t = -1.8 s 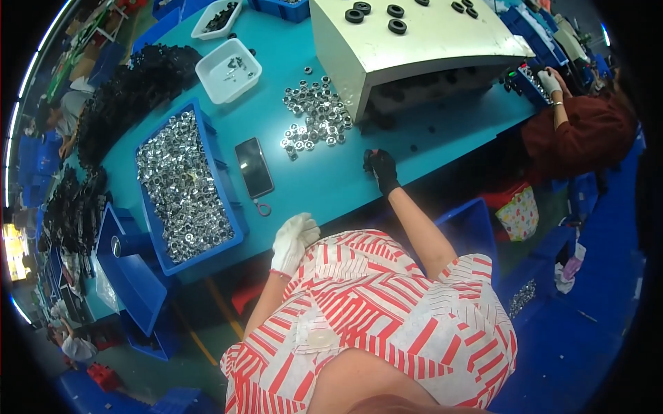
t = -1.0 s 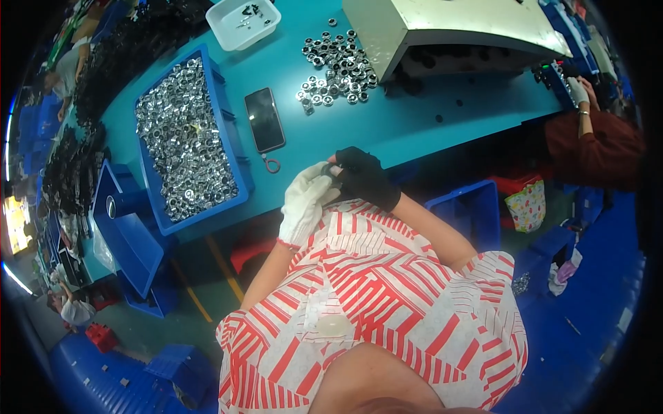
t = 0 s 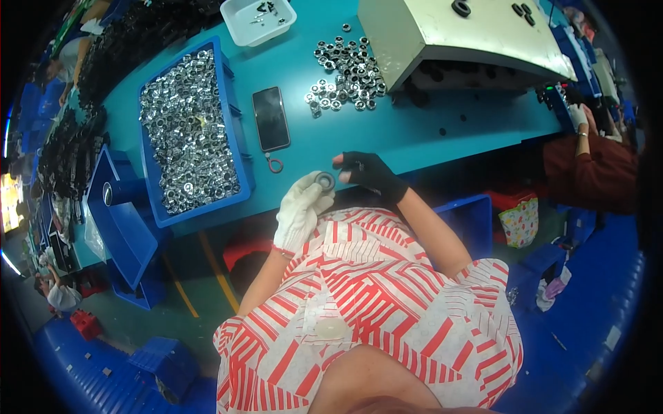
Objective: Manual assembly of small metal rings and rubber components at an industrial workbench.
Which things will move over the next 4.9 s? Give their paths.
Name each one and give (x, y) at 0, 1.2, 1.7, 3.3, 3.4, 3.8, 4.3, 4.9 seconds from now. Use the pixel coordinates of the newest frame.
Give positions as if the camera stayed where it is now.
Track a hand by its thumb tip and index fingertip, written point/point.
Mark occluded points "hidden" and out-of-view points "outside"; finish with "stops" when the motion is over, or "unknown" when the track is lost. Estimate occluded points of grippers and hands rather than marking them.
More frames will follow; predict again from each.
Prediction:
black rubber tire: (324, 181) (310, 189) (325, 183) (342, 182) (342, 182) (343, 185) (340, 185) (338, 190)
shiny metal wheel hub: (316, 112) (345, 136) (353, 154) (357, 177) (357, 177) (348, 187) (342, 185) hidden
left hand: (317, 185)/(323, 174) (302, 193)/(308, 182) (319, 187)/(324, 175) (335, 182)/(343, 172) (334, 181)/(343, 172) (337, 184)/(342, 172) (341, 188)/(338, 174) (346, 199)/(339, 177)
right hand: (343, 177)/(336, 160) (349, 143)/(351, 134) (359, 148)/(351, 147) (363, 178)/(359, 167) (365, 177)/(361, 166) (356, 188)/(351, 177) (350, 192)/(346, 186) (342, 199)/(344, 191)

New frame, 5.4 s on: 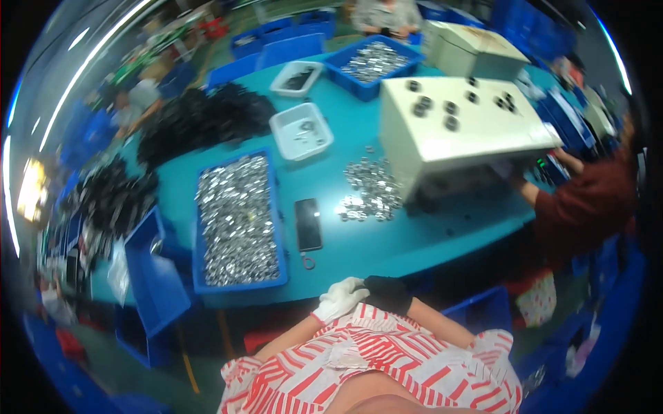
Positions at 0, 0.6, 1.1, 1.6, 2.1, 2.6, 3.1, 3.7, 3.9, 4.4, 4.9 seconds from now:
shiny metal wheel hub: hidden hidden hidden (350, 271) (355, 276) (361, 280) (361, 276) (362, 271) stops
left hand: (367, 291)/(363, 284) (352, 270)/(359, 269) (362, 276)/(359, 268) (348, 273)/(355, 263) (358, 279)/(353, 271) (357, 276)/(358, 270) (365, 277)/(360, 268) (363, 270)/(364, 262) (366, 274)/(368, 270) (361, 267)/(366, 258) (361, 269)/(367, 260)
right hand: (362, 298)/(368, 290) (359, 278)/(360, 263) (360, 289)/(361, 276) (356, 276)/(353, 264) (361, 289)/(355, 272) (361, 288)/(359, 265) (363, 286)/(362, 269) (363, 280)/(360, 261) (361, 284)/(357, 270) (367, 277)/(366, 257) (366, 280)/(365, 261)

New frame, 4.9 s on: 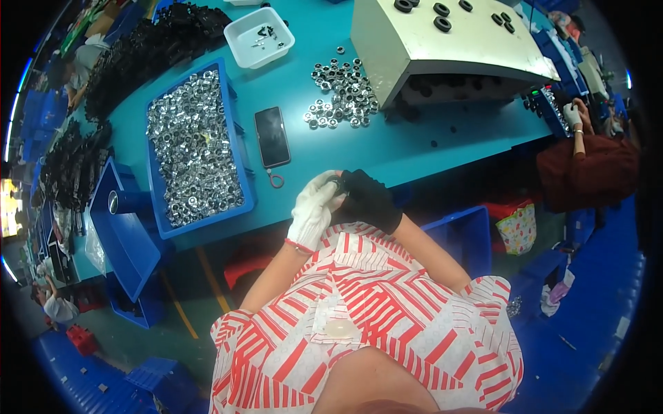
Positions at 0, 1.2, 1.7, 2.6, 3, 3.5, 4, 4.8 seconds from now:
black rubber tire: (337, 184) (341, 187) (341, 192) (343, 191) (345, 194) (384, 204) hidden hidden
shiny metal wheel hub: (337, 184) hidden hidden (343, 191) (345, 194) (384, 204) hidden hidden
left hand: (335, 183)/(341, 171) (341, 186)/(343, 174) (341, 192)/(341, 181) (337, 191)/(345, 181) (340, 194)/(349, 186) (330, 195)/(331, 192) (320, 205)/(323, 202) (312, 209)/(314, 204)
right hand: (342, 196)/(339, 173) (343, 205)/(340, 176) (343, 206)/(341, 184) (350, 204)/(347, 181) (348, 209)/(349, 185) (380, 212)/(385, 205) (384, 171)/(386, 163) (404, 118)/(401, 108)

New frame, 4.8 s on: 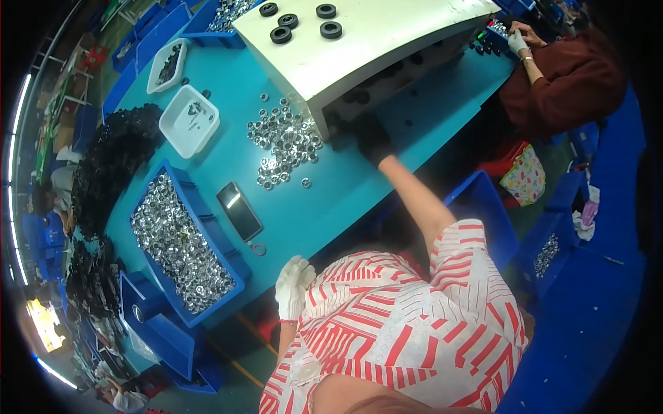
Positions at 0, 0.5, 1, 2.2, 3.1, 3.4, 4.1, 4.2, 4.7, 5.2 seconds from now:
black rubber tire: hidden (353, 158) (317, 246) (307, 247) (291, 252) (294, 251) (302, 252) (302, 254) (304, 251) (300, 248)
shiny metal wheel hub: (307, 183) (307, 183) (307, 183) (307, 183) (312, 183) (289, 250) (304, 253) (304, 254) hidden hidden
left hand: (298, 265)/(301, 257) (311, 254)/(314, 245) (326, 257)/(306, 224) (290, 249)/(304, 241) (283, 256)/(288, 244) (287, 253)/(291, 240) (306, 254)/(295, 240) (306, 256)/(294, 241) (312, 253)/(309, 242) (310, 251)/(306, 240)
right hand: (358, 133)/(352, 124) (352, 164)/(353, 151) (330, 254)/(319, 233) (312, 247)/(309, 237) (315, 190)/(310, 180) (299, 259)/(293, 248) (309, 258)/(301, 240) (311, 261)/(303, 244) (313, 259)/(309, 244) (311, 255)/(300, 247)

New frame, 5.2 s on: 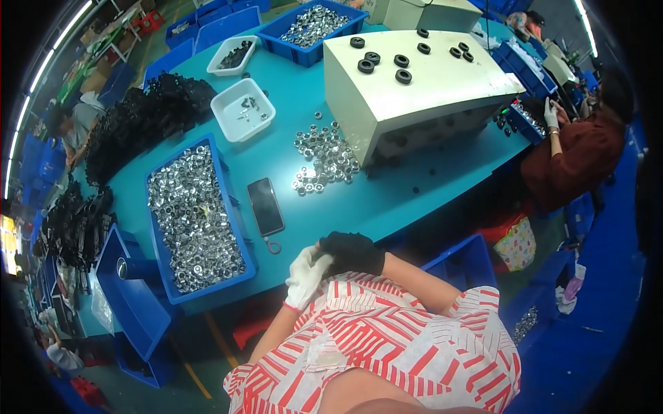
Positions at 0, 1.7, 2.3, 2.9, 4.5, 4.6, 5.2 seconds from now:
black rubber tire: (320, 252) (324, 259) (325, 258) (332, 254) (331, 256) (332, 255) (333, 249)
right hand: (329, 260)/(322, 249) (332, 270)/(324, 254) (331, 273)/(326, 255) (336, 264)/(335, 240) (335, 267)/(330, 249) (336, 265)/(330, 249) (337, 262)/(335, 239)

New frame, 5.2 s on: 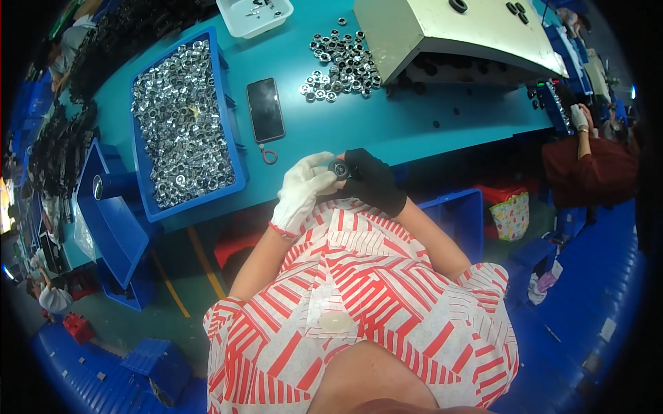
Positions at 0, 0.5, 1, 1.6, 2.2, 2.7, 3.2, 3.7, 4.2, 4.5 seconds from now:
black rubber tire: (340, 170) (341, 174) (345, 170) (360, 180) hidden hidden hidden hidden hidden hidden
shiny metal wheel hub: (340, 170) (341, 174) (345, 170) (360, 180) hidden hidden hidden hidden hidden hidden
left hand: (333, 174)/(331, 156) (340, 176)/(336, 158) (338, 171)/(340, 160) (356, 176)/(354, 162) (311, 182)/(307, 170) (334, 172)/(333, 141) (333, 167)/(331, 138) (334, 169)/(333, 141) (333, 168)/(333, 140) (330, 139)/(330, 135)
right hand: (341, 185)/(344, 159) (342, 187)/(343, 164) (343, 186)/(347, 158) (368, 166)/(356, 184) (369, 187)/(367, 198) (395, 148)/(397, 146) (407, 93)/(410, 89) (372, 148)/(374, 141) (363, 156)/(369, 143) (356, 151)/(361, 129)

